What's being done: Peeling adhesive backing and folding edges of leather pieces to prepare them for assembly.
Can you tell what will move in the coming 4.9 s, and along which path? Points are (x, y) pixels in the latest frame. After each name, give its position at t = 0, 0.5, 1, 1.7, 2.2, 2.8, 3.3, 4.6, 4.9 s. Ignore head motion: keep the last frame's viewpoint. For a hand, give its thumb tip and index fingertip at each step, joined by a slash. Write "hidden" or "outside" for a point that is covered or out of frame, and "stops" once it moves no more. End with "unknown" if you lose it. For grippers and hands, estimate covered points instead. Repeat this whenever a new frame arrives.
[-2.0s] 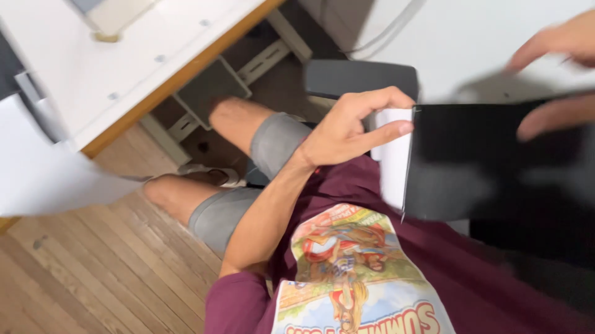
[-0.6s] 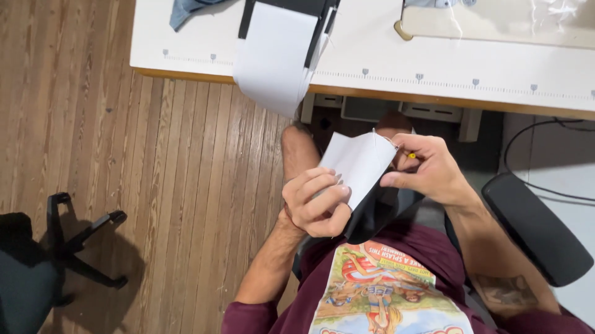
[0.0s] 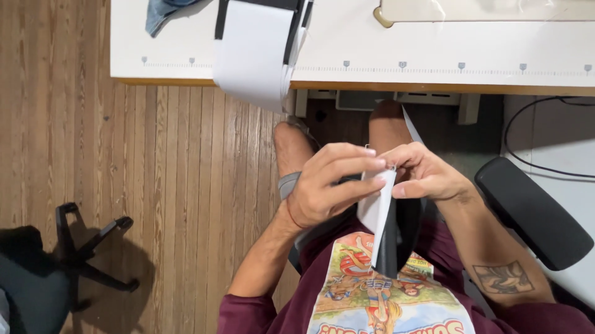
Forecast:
black and white stitched leather strip: (390, 218) (374, 218) (379, 214) (417, 220) (428, 178) (426, 207) (411, 207) (466, 184) (468, 178)
yellow-handled seam ripper: hidden hidden hidden hidden hidden hidden hidden (481, 212) (456, 220)
left hand: (381, 189)/(383, 183) (312, 148)/(320, 150) (388, 155)/(388, 153) outside (460, 165)/(441, 157) (437, 190)/(433, 180) (424, 195)/(421, 175) (442, 191)/(433, 192) (442, 192)/(437, 192)
right hand: (387, 202)/(384, 188) (371, 203)/(375, 201) (379, 204)/(375, 199) (416, 209)/(419, 211) (448, 171)/(459, 171) (443, 186)/(446, 191) (431, 190)/(429, 196) (483, 212)/(472, 223) (460, 222)/(468, 240)

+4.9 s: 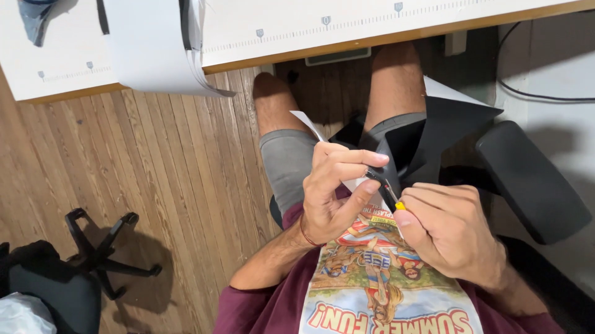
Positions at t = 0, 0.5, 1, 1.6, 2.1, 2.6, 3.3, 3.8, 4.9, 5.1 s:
black and white stitched leather strip: (402, 160) (403, 164) (403, 163) (406, 169) (393, 184) (399, 207) (395, 183) (397, 184) (392, 172) (393, 174)
yellow-handled seam ripper: (399, 204) (397, 206) (392, 205) (396, 201) (431, 156) (453, 157) (410, 205) (401, 210) (390, 205) (393, 199)
left hand: (373, 182)/(370, 179) (381, 184)/(377, 184) (387, 192)/(386, 189) (385, 191)/(384, 187) (379, 192)/(376, 186) (374, 184)/(376, 186) (374, 181)/(375, 182) (377, 186)/(378, 184) (384, 190)/(381, 185) (383, 193)/(382, 191)
right hand: (400, 209)/(416, 223) (400, 209)/(421, 230) (398, 204)/(400, 236) (404, 196)/(409, 233) (410, 182)/(424, 180) (397, 190)/(440, 176) (411, 204)/(423, 220) (401, 209)/(415, 224) (389, 203)/(401, 227) (392, 197)/(405, 225)

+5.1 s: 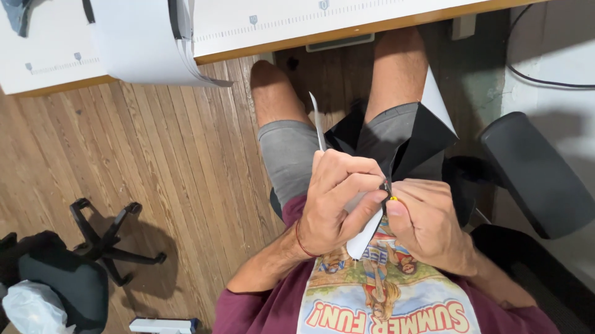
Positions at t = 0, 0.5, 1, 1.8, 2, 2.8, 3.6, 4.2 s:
black and white stitched leather strip: (394, 173) (391, 180) (380, 196) (372, 202) (372, 200) (373, 207) (377, 195) (380, 197)
yellow-handled seam ripper: (393, 199) (410, 182) (441, 143) (418, 130) (423, 126) (427, 133) (422, 131) (431, 130)
left hand: (384, 193)/(382, 190) (381, 191)/(381, 189) (368, 179)/(363, 171) (367, 172)/(365, 174) (365, 172)/(364, 167) (370, 170)/(371, 171) (281, 106)/(272, 94) (369, 185)/(367, 176)
right hand: (392, 197)/(406, 225) (419, 180)/(416, 221) (383, 179)/(430, 166) (371, 174)/(408, 156) (373, 176)/(411, 151) (384, 194)/(424, 158) (382, 189)/(418, 156) (381, 175)/(426, 151)

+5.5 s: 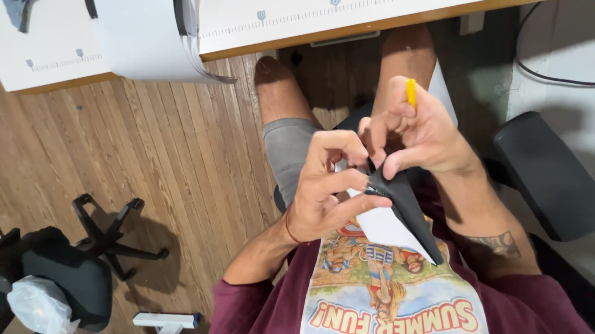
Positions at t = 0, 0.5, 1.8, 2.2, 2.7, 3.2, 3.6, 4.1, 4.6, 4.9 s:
black and white stitched leather strip: (395, 204) (403, 176) (402, 158) (404, 182) (421, 211) (411, 190) (444, 176) (420, 158) (416, 158) (412, 156)
yellow-handled seam ripper: (411, 91) (436, 207) (409, 186) (433, 127) (434, 140) (429, 108) (442, 260) (427, 219) (427, 215) (417, 209)
left hand: (387, 202)/(363, 194) (394, 178)/(373, 180) (397, 189)/(386, 191) (386, 184)/(385, 176) (385, 209)/(369, 205) (388, 201)/(373, 201) (403, 202)/(365, 205) (402, 209)/(351, 205) (402, 209)/(348, 201) (400, 208)/(369, 206)
right hand: (381, 171)/(409, 118) (438, 215)/(450, 207) (408, 199)/(424, 191) (430, 183)/(402, 142) (401, 189)/(437, 157) (430, 123)/(407, 96) (433, 267)/(471, 258) (424, 219)/(441, 215) (420, 222)/(440, 217) (415, 215)/(428, 213)

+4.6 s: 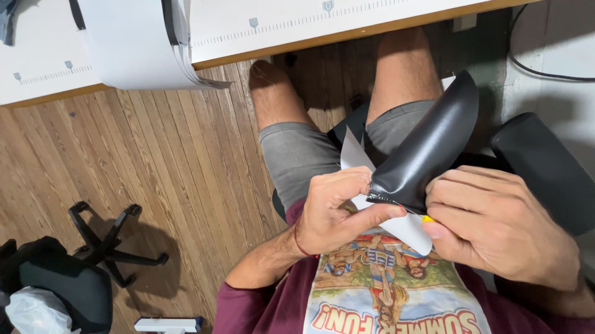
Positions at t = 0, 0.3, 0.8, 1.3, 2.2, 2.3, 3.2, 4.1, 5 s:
black and white stitched leather strip: (416, 162) (412, 161) (409, 163) (405, 161) (411, 160) (412, 166) (400, 193) (422, 158) (417, 160)
yellow-handled seam ripper: (428, 219) (417, 212) (420, 206) (428, 218) (439, 205) (475, 178) (467, 144) (437, 211) (426, 205)
left hand: (403, 214)/(349, 207) (401, 213)/(369, 211) (398, 208)/(378, 207) (392, 206)/(348, 208) (394, 204)/(377, 204) (388, 203)/(374, 200) (387, 214)/(390, 190) (395, 193)/(382, 188) (404, 205)/(374, 201)
right hand: (422, 226)/(440, 220) (416, 218)/(429, 216) (419, 212)/(424, 212) (423, 217)/(431, 221) (442, 210)/(441, 216) (477, 181)/(458, 189) (402, 186)/(420, 167) (435, 212)/(453, 209) (421, 216)/(432, 206)

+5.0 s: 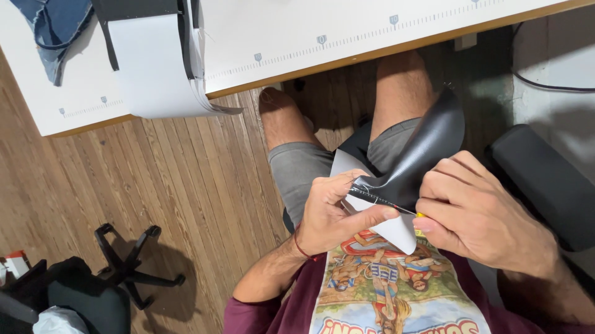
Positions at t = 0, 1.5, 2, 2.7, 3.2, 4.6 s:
black and white stitched leather strip: (407, 172) (397, 171) (396, 172) (396, 171) (395, 173) (407, 188)
yellow-handled seam ripper: (420, 215) (417, 214) (419, 214) (420, 212) (417, 212) (455, 161)
left hand: (397, 215)/(369, 211) (394, 212)/(379, 207) (393, 214)/(382, 207) (395, 215)/(380, 205) (395, 215)/(380, 208) (393, 215)/(388, 202)
right hand: (414, 225)/(428, 216) (414, 221)/(420, 216) (420, 219)/(429, 223) (421, 220)/(422, 218) (419, 219)/(426, 219) (433, 174)/(450, 180)

